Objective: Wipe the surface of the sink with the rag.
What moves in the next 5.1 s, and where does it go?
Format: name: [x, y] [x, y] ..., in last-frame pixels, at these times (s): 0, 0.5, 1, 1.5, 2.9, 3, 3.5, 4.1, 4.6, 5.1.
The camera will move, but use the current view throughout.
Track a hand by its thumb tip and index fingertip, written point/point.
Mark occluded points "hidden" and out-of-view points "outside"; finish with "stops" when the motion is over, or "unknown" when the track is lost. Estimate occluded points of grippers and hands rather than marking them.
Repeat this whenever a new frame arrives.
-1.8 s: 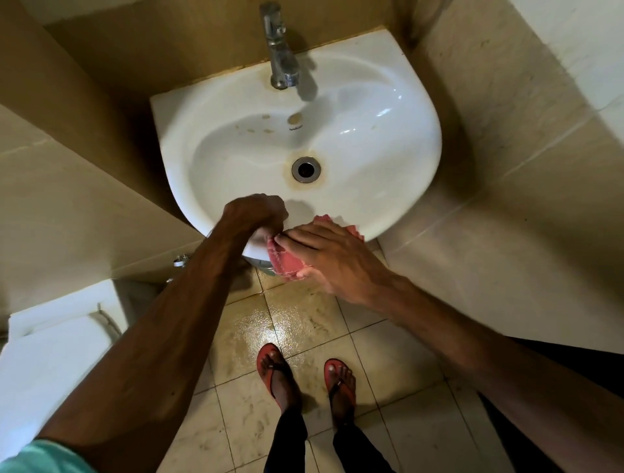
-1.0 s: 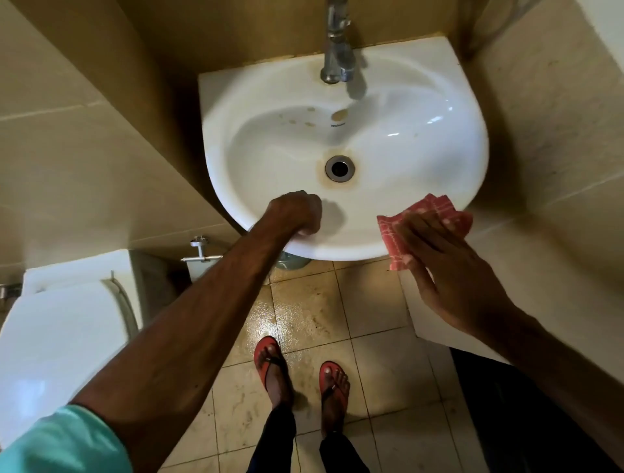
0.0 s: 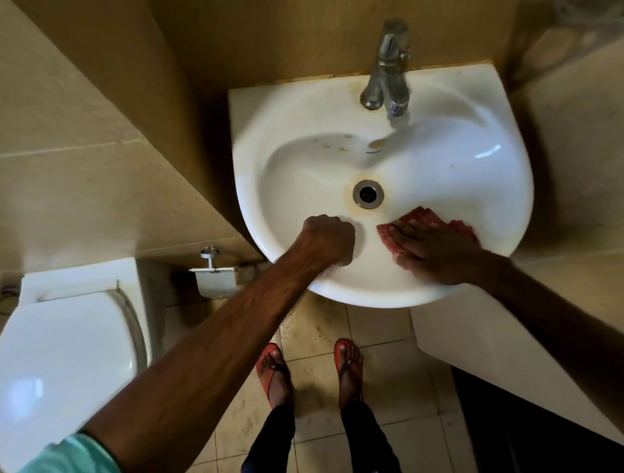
red checked rag: [425, 232] [425, 224] [420, 216] [461, 264] [495, 242] [504, 236] [498, 221] [406, 190] [465, 217] [442, 211]
left hand: [345, 243]/[345, 233] [366, 249]/[362, 228] [366, 254]/[364, 227] [364, 250]/[364, 225] [361, 251]/[361, 229] [361, 250]/[361, 229] [371, 248]/[379, 222] stops
right hand: [397, 252]/[391, 223] [400, 243]/[389, 221] [394, 238]/[384, 222] [437, 288]/[413, 269] [474, 265]/[464, 253] [488, 265]/[467, 249] [486, 246]/[473, 236] [389, 220]/[375, 195] [453, 241]/[437, 241] [426, 232]/[409, 213]

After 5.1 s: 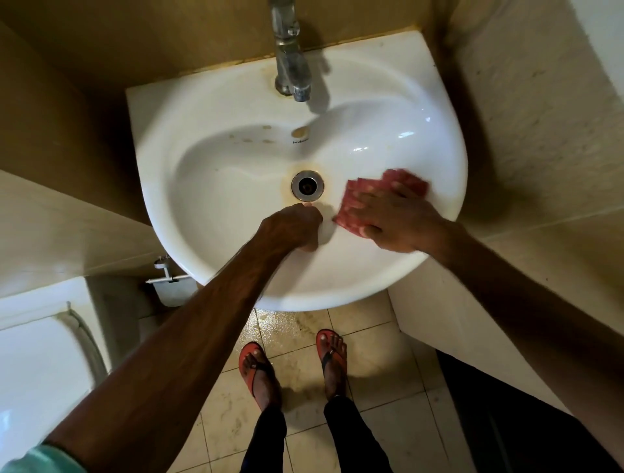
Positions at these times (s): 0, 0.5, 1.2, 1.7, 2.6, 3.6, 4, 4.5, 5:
red checked rag: [379, 198] [364, 188] [430, 227] [453, 185] [447, 189] [368, 174] [372, 178] [368, 178] [428, 162]
left hand: [311, 240]/[315, 219] [312, 241]/[313, 210] [370, 236]/[361, 224] [365, 232]/[363, 208] [356, 234]/[354, 206] [324, 242]/[321, 224] [307, 244]/[317, 222] [306, 244]/[321, 214] [304, 244]/[320, 213]
right hand: [363, 222]/[347, 203] [346, 216]/[334, 193] [402, 247]/[396, 230] [437, 208]/[458, 175] [435, 211]/[439, 182] [344, 207]/[334, 172] [366, 212]/[342, 178] [354, 214]/[332, 181] [413, 201]/[401, 172]

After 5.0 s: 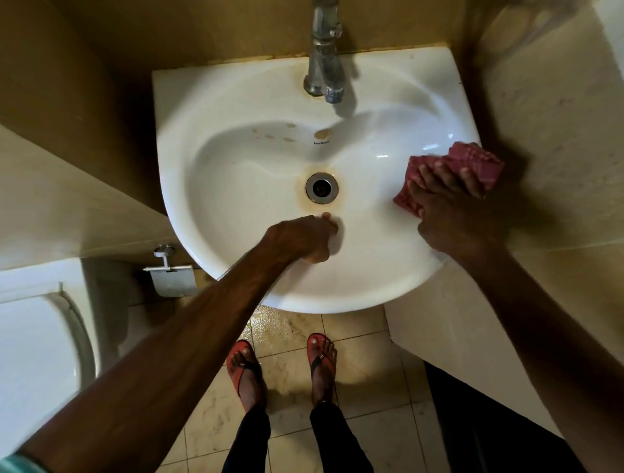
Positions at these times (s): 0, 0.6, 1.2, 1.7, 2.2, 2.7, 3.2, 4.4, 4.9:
red checked rag: [447, 177] [431, 165] [460, 153] [462, 165] [433, 123] [366, 162] [396, 159] [352, 190] [352, 195]
left hand: [316, 245]/[334, 216] [320, 241]/[338, 216] [357, 233]/[364, 202] [367, 232]/[370, 196] [365, 231]/[369, 192] [340, 236]/[337, 213] [339, 222]/[334, 210] [273, 193]/[275, 179] [302, 194]/[299, 184]
right hand: [429, 213]/[418, 183] [416, 201]/[400, 166] [446, 195]/[446, 147] [453, 201]/[447, 163] [410, 174]/[404, 131] [355, 197]/[340, 178] [393, 197]/[367, 173] [325, 224]/[305, 185] [358, 222]/[342, 197]

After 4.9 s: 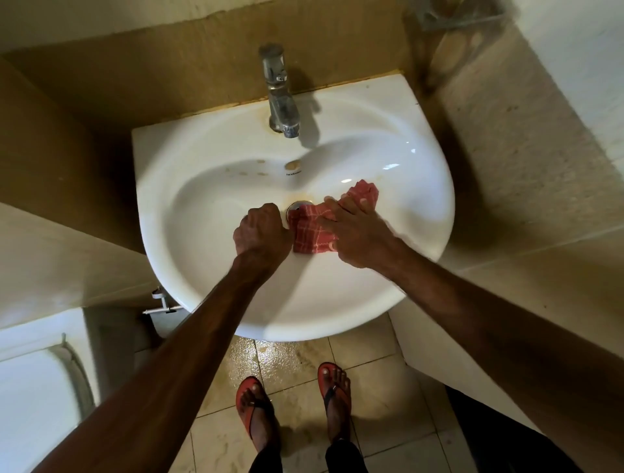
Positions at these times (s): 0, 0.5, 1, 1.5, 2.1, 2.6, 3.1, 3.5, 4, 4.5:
red checked rag: [330, 219] [304, 212] [391, 156] [402, 172] [404, 136] [301, 177] [383, 144] [303, 180] [363, 151] [353, 164]
left hand: [275, 224]/[273, 215] [249, 219]/[251, 213] [276, 224]/[279, 217] [266, 232]/[270, 221] [269, 228]/[278, 211] [264, 219]/[274, 200] [267, 226]/[273, 196] [266, 226]/[276, 208] [264, 232]/[274, 204] [263, 233]/[275, 207]
right hand: [338, 246]/[321, 223] [301, 229]/[286, 209] [404, 177]/[388, 154] [394, 193]/[390, 192] [409, 165]/[414, 141] [289, 190]/[304, 172] [388, 128]/[407, 124] [293, 183]/[303, 171] [368, 142]/[387, 134] [365, 147]/[387, 149]

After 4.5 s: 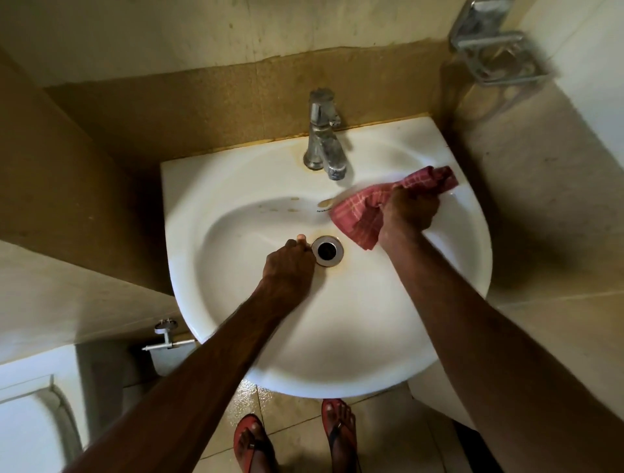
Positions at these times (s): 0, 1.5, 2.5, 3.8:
red checked rag: [385, 202] [429, 160] [426, 146] [383, 159]
left hand: [296, 271]/[306, 244] [369, 249]/[389, 211] [372, 246]/[385, 214] [371, 247]/[381, 225]
right hand: [400, 187]/[418, 188] [435, 162]/[446, 124] [425, 144]/[432, 118] [359, 166]/[340, 147]

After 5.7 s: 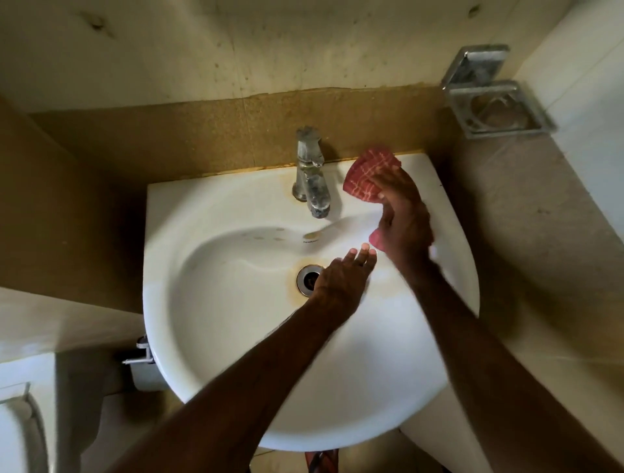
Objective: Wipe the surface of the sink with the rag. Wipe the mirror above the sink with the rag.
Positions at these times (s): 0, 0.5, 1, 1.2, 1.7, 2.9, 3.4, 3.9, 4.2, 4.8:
red checked rag: [378, 187] [421, 188] [424, 192] [428, 197] [430, 193] [393, 335] hidden hidden hidden hidden
left hand: [357, 279]/[375, 241] [353, 277]/[375, 242] [351, 283]/[376, 245] [350, 282]/[375, 244] [351, 279]/[377, 242] [333, 358]/[340, 333] unknown
right hand: [387, 206]/[377, 177] [428, 194]/[420, 167] [431, 200]/[426, 173] [437, 203]/[437, 178] [439, 199]/[435, 172] [410, 309]/[393, 290] unknown

